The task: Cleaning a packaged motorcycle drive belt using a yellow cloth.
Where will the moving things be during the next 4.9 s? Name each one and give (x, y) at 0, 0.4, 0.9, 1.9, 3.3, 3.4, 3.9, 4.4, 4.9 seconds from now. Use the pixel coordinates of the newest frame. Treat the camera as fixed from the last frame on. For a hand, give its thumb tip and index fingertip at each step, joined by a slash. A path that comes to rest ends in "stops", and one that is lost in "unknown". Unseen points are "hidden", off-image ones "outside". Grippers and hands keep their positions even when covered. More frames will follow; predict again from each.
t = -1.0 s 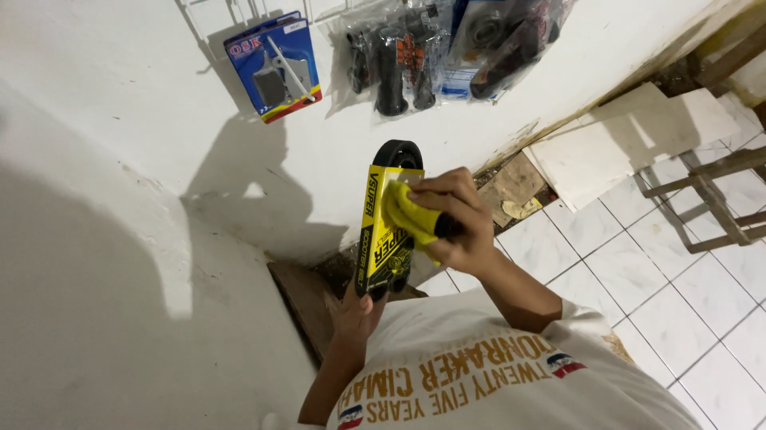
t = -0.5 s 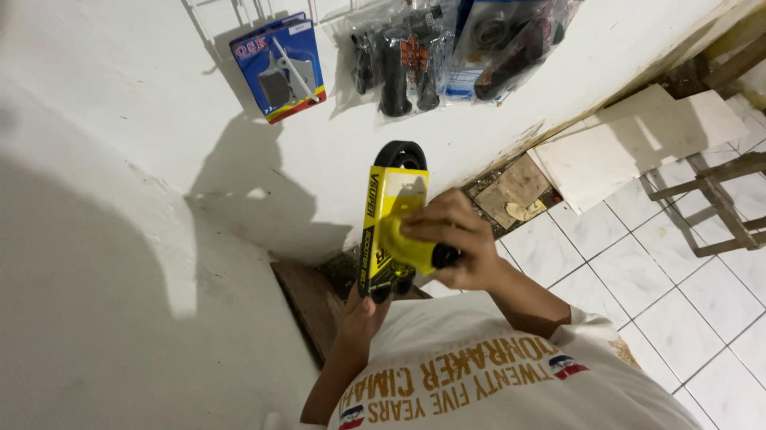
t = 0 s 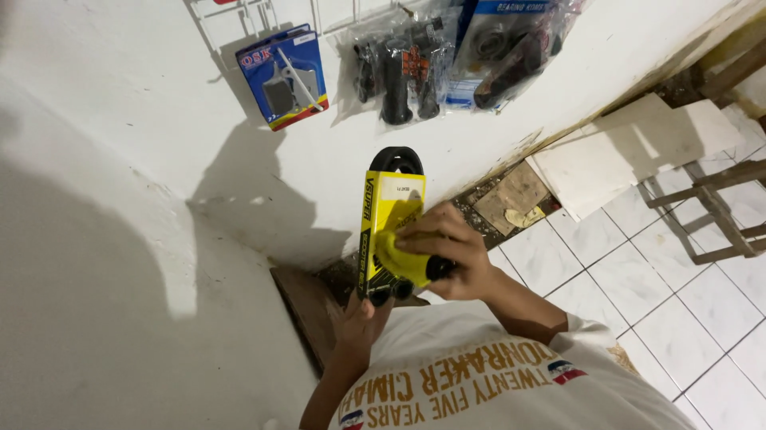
yellow cleaning cloth: (409, 258) (410, 243) (433, 209) (420, 236) (434, 211) (436, 210) (415, 242) (414, 244) (427, 226)
left hand: (367, 299)/(377, 268) (372, 304)/(383, 270) (374, 303)/(385, 267) (379, 307)/(387, 252) (373, 300)/(373, 253) (373, 301)/(374, 254) (369, 298)/(364, 244) (375, 294)/(373, 239) (371, 297)/(376, 238)
right hand: (414, 287)/(402, 254) (414, 272)/(403, 240) (432, 234)/(433, 192) (431, 259)/(424, 219) (432, 235)/(436, 194) (435, 228)/(438, 190) (417, 261)/(416, 225) (426, 265)/(428, 226) (435, 243)/(430, 209)

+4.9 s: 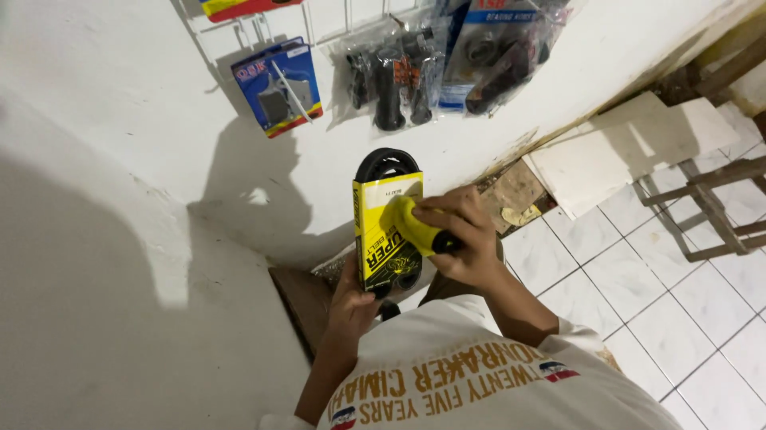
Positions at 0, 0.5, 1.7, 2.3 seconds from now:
black drive belt in yellow sleeve: (388, 222) (392, 226) (355, 228) (346, 232)
yellow cleaning cloth: (420, 228) (439, 208) (414, 265) (415, 258)
left hand: (367, 299)/(371, 241) (368, 299)/(368, 247) (365, 312)/(351, 254) (378, 309)/(356, 248)
right hand: (429, 245)/(423, 212) (438, 225)/(443, 185) (418, 299)/(413, 269) (411, 271)/(420, 242)

